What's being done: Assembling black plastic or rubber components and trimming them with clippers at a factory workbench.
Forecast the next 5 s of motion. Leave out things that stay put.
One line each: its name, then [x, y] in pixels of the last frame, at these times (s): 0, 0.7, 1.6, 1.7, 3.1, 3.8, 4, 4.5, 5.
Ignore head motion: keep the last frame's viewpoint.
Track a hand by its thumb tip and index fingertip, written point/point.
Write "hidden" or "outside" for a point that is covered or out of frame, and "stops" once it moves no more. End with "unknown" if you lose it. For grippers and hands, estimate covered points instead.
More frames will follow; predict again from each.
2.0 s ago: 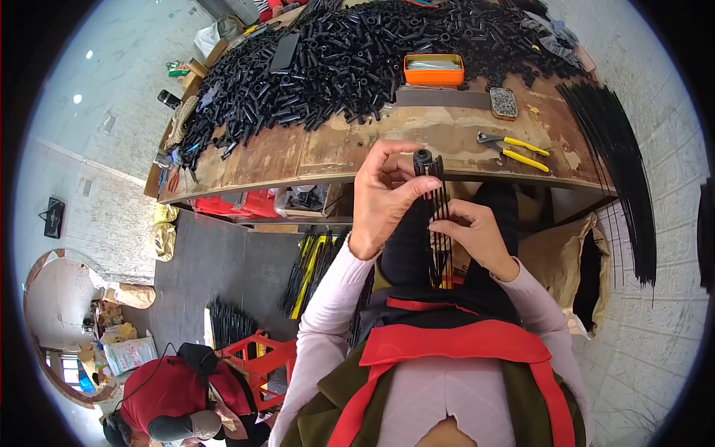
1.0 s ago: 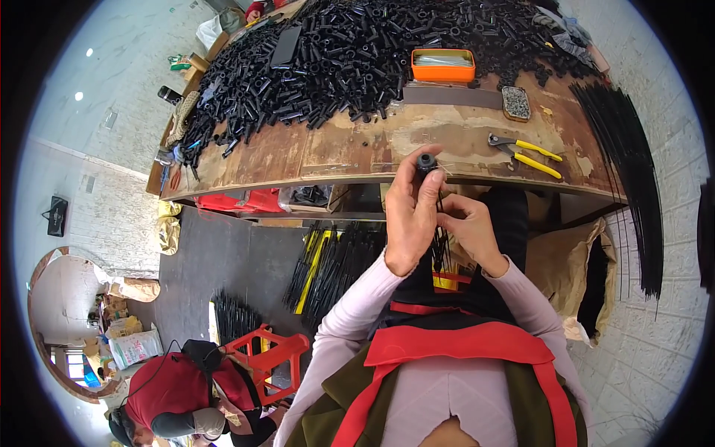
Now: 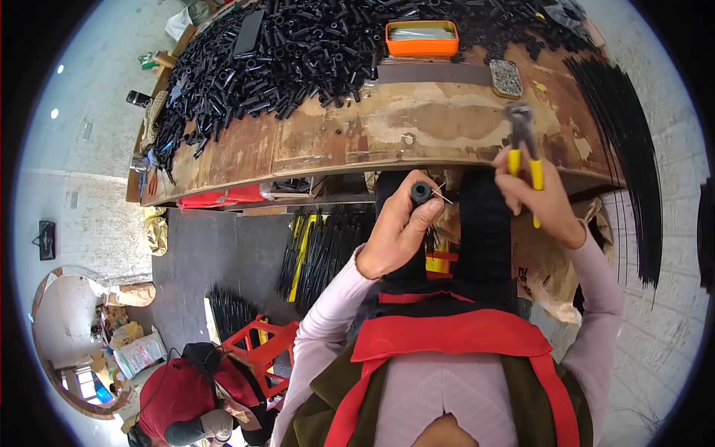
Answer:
black umbrella rib assembly with plastic hub: [422, 197] [403, 228] [419, 251] [419, 254] [427, 245] [429, 234] [421, 232] [381, 202] [458, 189]
yellow-handled clippers: [523, 156] [477, 268] [477, 273] [474, 275] [485, 277] [484, 267] [472, 266] [511, 142] [512, 83]
left hand: [439, 203]/[433, 202] [418, 230]/[415, 228] [444, 267]/[457, 227] [445, 268]/[457, 228] [453, 267]/[469, 226] [449, 250]/[448, 234] [445, 247]/[439, 237] [411, 205]/[416, 179] [474, 199]/[480, 165]
right hand: [503, 183]/[497, 163] [465, 268]/[467, 260] [500, 247]/[482, 209] [503, 252]/[486, 212] [514, 271]/[512, 246] [493, 270]/[493, 261] [487, 271]/[497, 273] [518, 150]/[518, 138] [523, 94]/[521, 86]

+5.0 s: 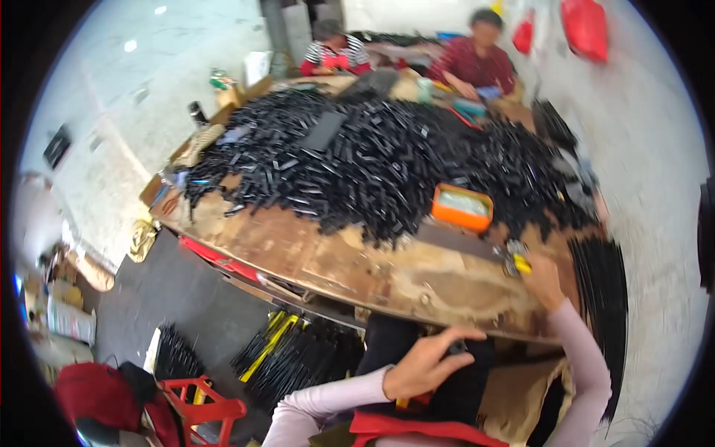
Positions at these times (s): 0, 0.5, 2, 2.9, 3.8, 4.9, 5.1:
black umbrella rib assembly with plastic hub: [456, 350] [442, 347] [428, 388] [420, 394] [413, 385] stops
yellow-handled clippers: [517, 260] [518, 253] [482, 347] [487, 372] [473, 382] [471, 373] [470, 377]
left hand: [466, 359]/[478, 334] [455, 353]/[462, 337] [428, 391]/[440, 386] [424, 392]/[438, 379] [403, 386]/[437, 363] [411, 384]/[443, 358] [411, 384]/[442, 357]
right hand: [523, 267]/[522, 260] [519, 262]/[523, 258] [465, 361]/[463, 365] [455, 386]/[458, 383] [435, 390]/[437, 380] stops

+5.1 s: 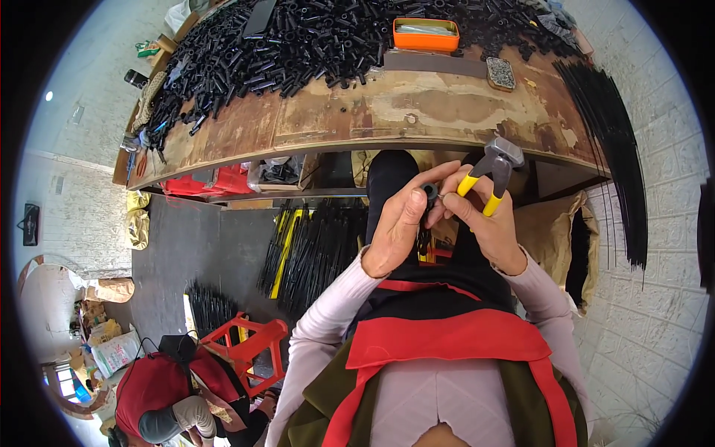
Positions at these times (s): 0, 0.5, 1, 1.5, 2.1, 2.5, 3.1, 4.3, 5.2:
black umbrella rib assembly with plastic hub: [429, 197] [410, 186] [437, 194] [425, 203] [434, 217] [133, 198] [342, 287] hidden hidden
yellow-handled clippers: [487, 179] [470, 199] [484, 223] [473, 237] [486, 236] [470, 124] [459, 111] [505, 121] [505, 121]
left hand: [420, 191]/[449, 168] [394, 175]/[434, 157] [427, 187]/[450, 201] [416, 196]/[438, 212] [432, 207]/[460, 208] [48, 177]/[68, 178] [341, 245]/[343, 250] [169, 356]/[148, 376] outside
right hand: [448, 199]/[447, 196] [473, 213]/[474, 211] [492, 229]/[473, 205] [476, 251]/[465, 264] [489, 249]/[477, 221] [476, 136]/[469, 123] [478, 139]/[467, 123] [468, 222]/[465, 217] [586, 187]/[589, 179]

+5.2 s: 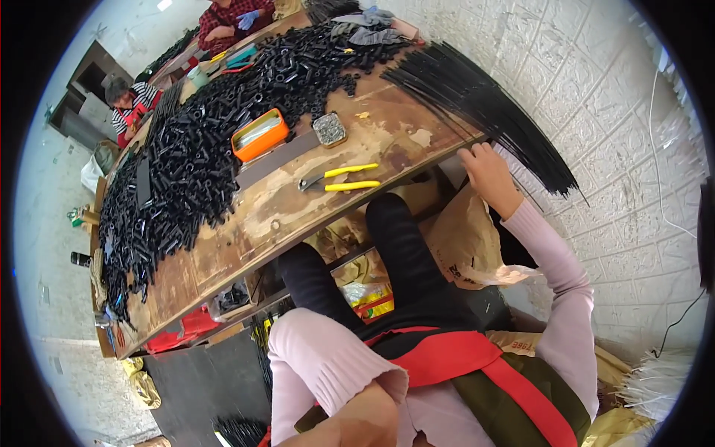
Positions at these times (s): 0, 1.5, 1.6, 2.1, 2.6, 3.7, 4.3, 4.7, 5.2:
bunch of thin black umbrella ribs: hidden [481, 88] [455, 73] [339, 56] [239, 216] [250, 241] [249, 223] [239, 241] [282, 243]
left hand: outside [324, 305]/[331, 295] [327, 304]/[334, 293] [313, 197]/[319, 172] [248, 235]/[276, 229] [234, 250]/[262, 221] [237, 232]/[269, 208] [225, 240]/[260, 219] [243, 217]/[280, 204]
right hand: [466, 166]/[464, 158] [462, 88]/[476, 93] [440, 68]/[455, 74] [321, 24]/[307, 43] [250, 80]/[262, 97] [405, 53]/[399, 52] [210, 112]/[196, 141] [188, 187]/[185, 201] [288, 282]/[282, 280]

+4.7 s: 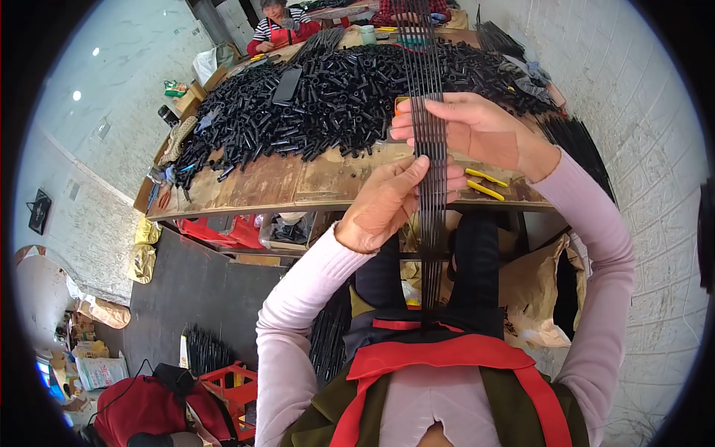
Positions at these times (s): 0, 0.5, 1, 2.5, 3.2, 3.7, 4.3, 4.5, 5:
bunch of thin black umbrella ribs: [431, 162] [429, 194] [420, 176] [418, 152] [416, 168] [415, 171] [416, 171] [419, 175] [427, 183]
thin silver wire: hidden hidden hidden [419, 97] [431, 135] [427, 136] [435, 137] [427, 141] [431, 159]
left hand: [424, 153]/[449, 159] [402, 157]/[437, 166] [394, 177]/[401, 164] [431, 159]/[434, 138] [422, 143]/[425, 134] [419, 144]/[424, 135] [418, 146]/[425, 135] [425, 150]/[432, 137] [427, 215]/[438, 173]
right hand: [430, 98]/[402, 106] [422, 223]/[414, 220] [412, 200]/[406, 193] [427, 98]/[428, 98] [460, 153]/[432, 132] [453, 148]/[437, 132] [470, 151]/[457, 128] [466, 151]/[447, 133] [458, 135]/[455, 137]

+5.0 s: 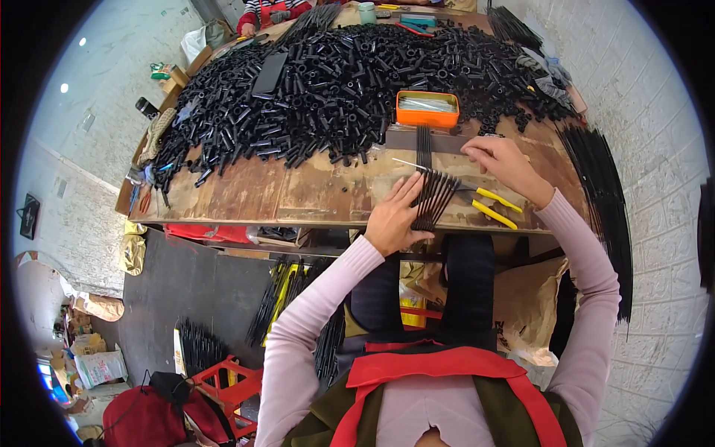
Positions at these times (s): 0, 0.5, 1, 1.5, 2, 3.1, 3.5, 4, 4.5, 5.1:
bunch of thin black umbrella ribs: [429, 201] [428, 193] [427, 196] [426, 199] [425, 199] [427, 198] [420, 228] stops
thin silver wire: [436, 173] [448, 246] [444, 244] [439, 241] [445, 236] [450, 236] [403, 344] [399, 345] [405, 342] [412, 337]
thin silver wire: hidden [417, 101] [434, 126] [434, 128] [430, 128] [414, 129] stops
thin silver wire: hidden hidden hidden hidden hidden [423, 101] [437, 135] [438, 137] [431, 137] [426, 137]
right hand: [471, 149]/[467, 149] [426, 104]/[428, 103] [459, 138]/[443, 125] [462, 144]/[447, 132] [452, 134]/[449, 130] [436, 102]/[436, 103] [462, 140]/[445, 130] [465, 144]/[448, 132] [449, 136]/[446, 132] [444, 135]/[440, 132]

